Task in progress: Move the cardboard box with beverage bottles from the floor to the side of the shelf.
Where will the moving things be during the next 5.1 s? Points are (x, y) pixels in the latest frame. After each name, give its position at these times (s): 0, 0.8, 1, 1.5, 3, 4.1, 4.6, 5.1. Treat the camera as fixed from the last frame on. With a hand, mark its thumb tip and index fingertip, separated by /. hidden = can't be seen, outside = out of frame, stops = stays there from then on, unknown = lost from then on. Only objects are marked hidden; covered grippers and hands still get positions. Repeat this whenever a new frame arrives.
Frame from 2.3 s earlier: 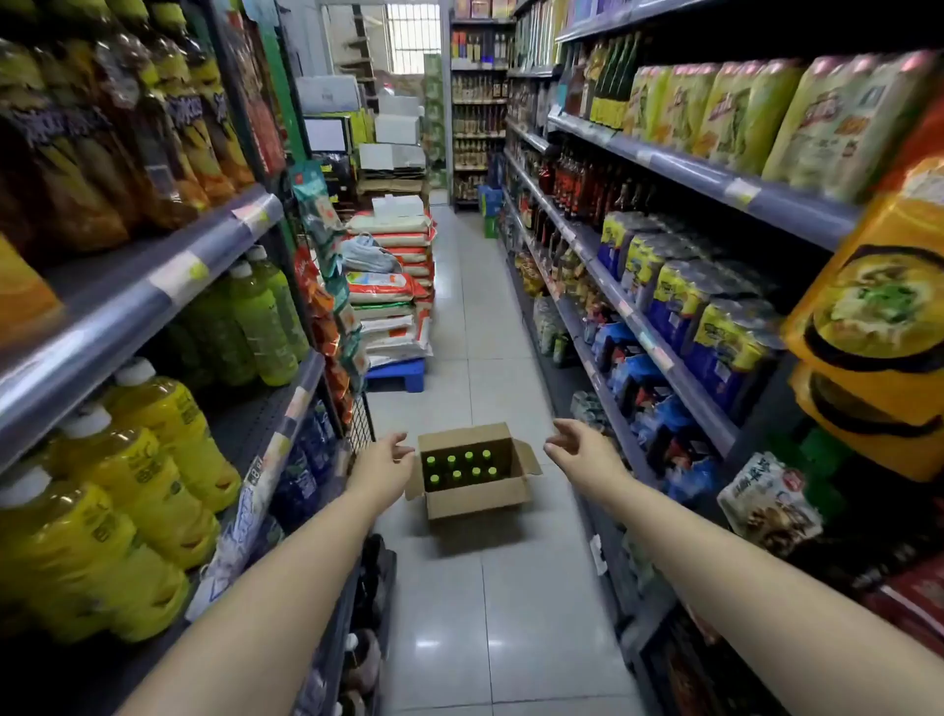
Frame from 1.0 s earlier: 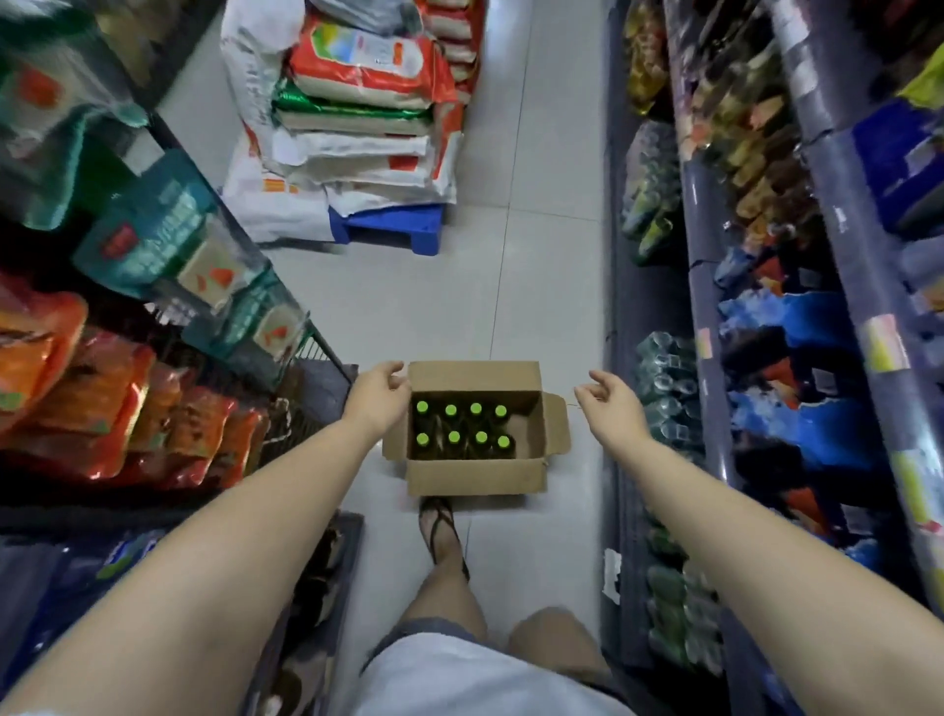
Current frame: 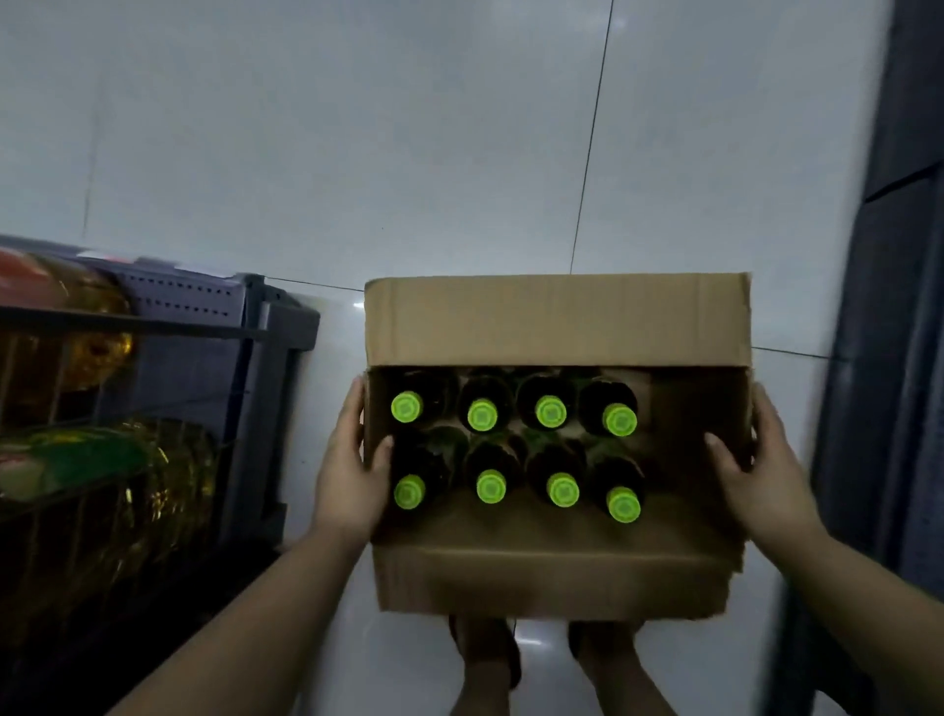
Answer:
open cardboard box: (558, 450) (557, 457) (591, 480) hidden hidden hidden hidden hidden
green tea bottle: (611, 413) (627, 411) (699, 408) hidden hidden hidden hidden hidden
green tea bottle: (617, 489) (643, 477) (716, 503) hidden hidden hidden hidden hidden
green tea bottle: (493, 471) (500, 449) (511, 469) hidden hidden hidden hidden hidden
green tea bottle: (547, 406) (557, 389) (593, 373) hidden hidden hidden hidden hidden
green tea bottle: (485, 407) (483, 385) (482, 371) hidden hidden hidden hidden hidden
green tea bottle: (558, 475) (575, 455) (618, 476) hidden hidden hidden hidden hidden
left hand: (390, 434)/(363, 369) (370, 434)/(343, 349) (318, 437)/(272, 312) unknown
right hand: (705, 430)/(750, 375) (773, 442)/(812, 365) (911, 456)/outside unknown

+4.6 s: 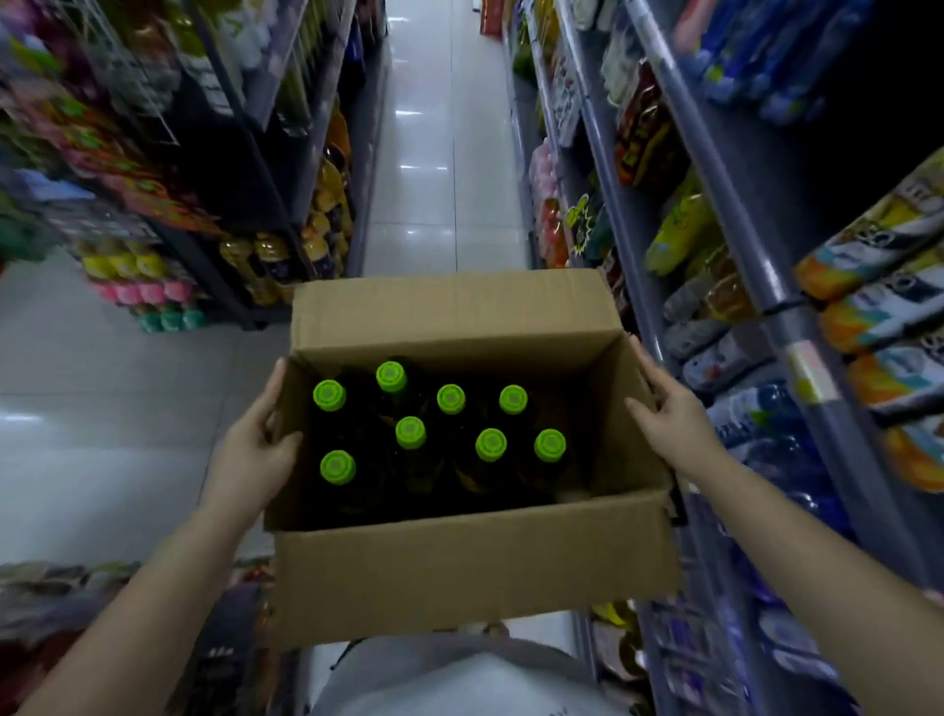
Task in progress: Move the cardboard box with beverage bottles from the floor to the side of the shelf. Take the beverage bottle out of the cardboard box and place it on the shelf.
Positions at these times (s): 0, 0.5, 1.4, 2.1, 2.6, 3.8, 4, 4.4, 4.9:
open cardboard box: (472, 450) (463, 241) (465, 84) (461, 57) (458, 170) (457, 230) stops
green tea bottle: (510, 410) (497, 222) (487, 75) (480, 56) (472, 166) (472, 227) stops
green tea bottle: (544, 456) (522, 263) (506, 108) (495, 83) (482, 187) (476, 248) (476, 237) stops
green tea bottle: (415, 455) (418, 234) (434, 81) (439, 59) (440, 168) (441, 232) stops
green tea bottle: (451, 410) (450, 222) (453, 81) (453, 60) (452, 166) (456, 225) stops
green tea bottle: (397, 393) (407, 200) (421, 66) (428, 46) (433, 158) (439, 224) stops
green tea bottle: (487, 461) (473, 247) (473, 88) (468, 65) (461, 172) (459, 233) (462, 224) stops
left hand: (297, 431)/(284, 355) (334, 215)/(328, 145) (371, 72)/(365, 17) (386, 53)/(381, 18) (401, 162)/(402, 134) (414, 220)/(412, 205) (440, 203)/(443, 193) (478, 229)/(478, 220) (475, 234)/(478, 226)
right hand: (629, 399)/(630, 336) (590, 227)/(595, 168) (553, 75)/(554, 32) (533, 54)/(537, 21) (513, 167)/(517, 148) (497, 228)/(505, 211) (492, 219)/(499, 208) (473, 237)/(484, 229) (475, 244)/(479, 237)

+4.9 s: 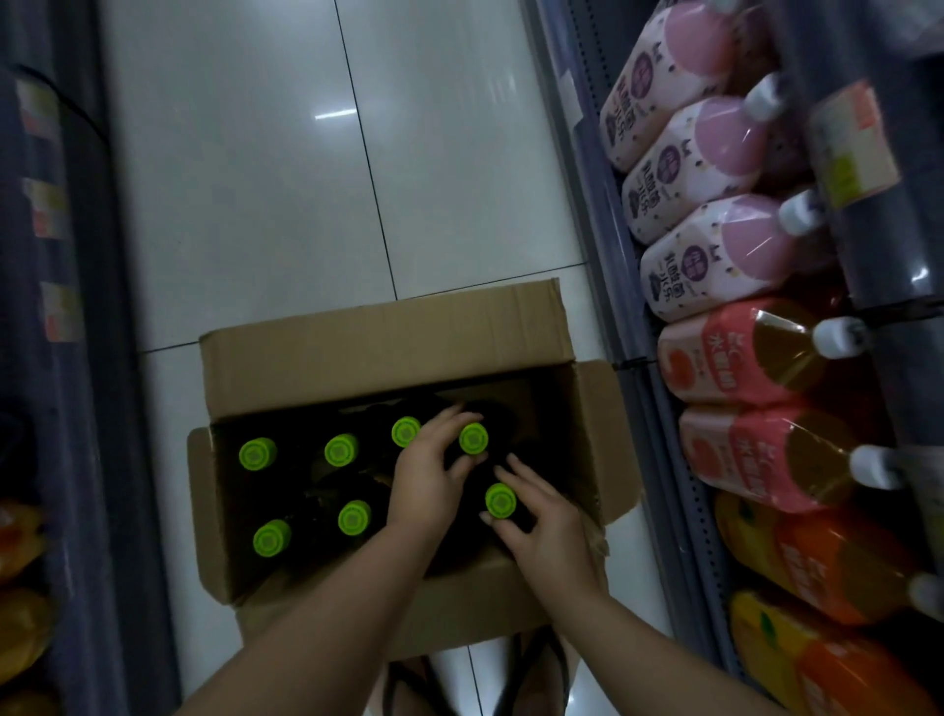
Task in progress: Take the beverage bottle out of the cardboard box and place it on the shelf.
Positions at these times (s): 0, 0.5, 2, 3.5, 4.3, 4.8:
right hand: (487, 517)/(492, 465) outside unknown

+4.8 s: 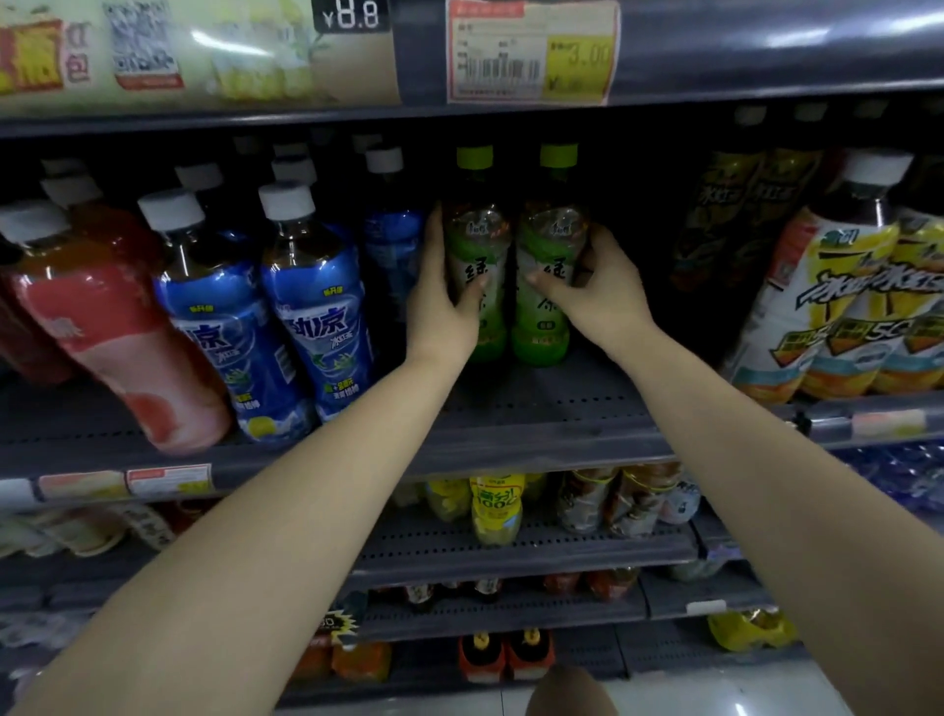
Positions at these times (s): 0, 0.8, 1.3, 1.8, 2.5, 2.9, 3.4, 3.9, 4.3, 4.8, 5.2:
green tea bottle: (476, 260) (479, 255) (424, 260) stops
green tea bottle: (549, 257) (547, 256) (496, 250) stops
left hand: (486, 275)/(438, 203) (478, 277)/(434, 201) (402, 351)/(393, 305) outside outside outside outside outside outside outside outside
right hand: (525, 272)/(564, 229) (537, 278)/(598, 221) (450, 357)/(477, 323) (7, 632)/outside outside outside outside outside outside outside outside

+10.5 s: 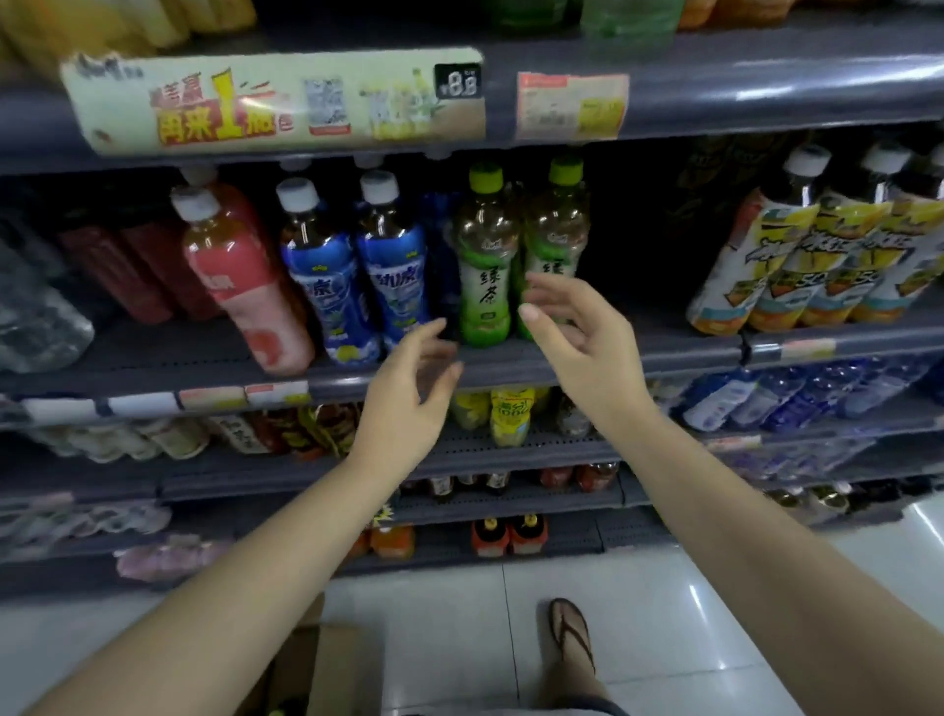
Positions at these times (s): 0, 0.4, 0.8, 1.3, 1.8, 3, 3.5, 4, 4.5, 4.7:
green tea bottle: hidden hidden hidden outside outside outside outside outside (26, 624) (285, 466)
green tea bottle: hidden hidden outside outside outside (243, 704) (77, 673) outside (264, 506) (444, 420)
left hand: (457, 366)/(446, 319) (273, 511)/(251, 485) outside outside outside outside outside outside outside/(6, 481) (254, 369)/(275, 358)
right hand: (524, 309)/(527, 274) (235, 434)/(209, 416) outside outside outside (255, 715)/(225, 708) (76, 679)/(74, 650) outside (237, 398)/(221, 394) (437, 313)/(413, 309)

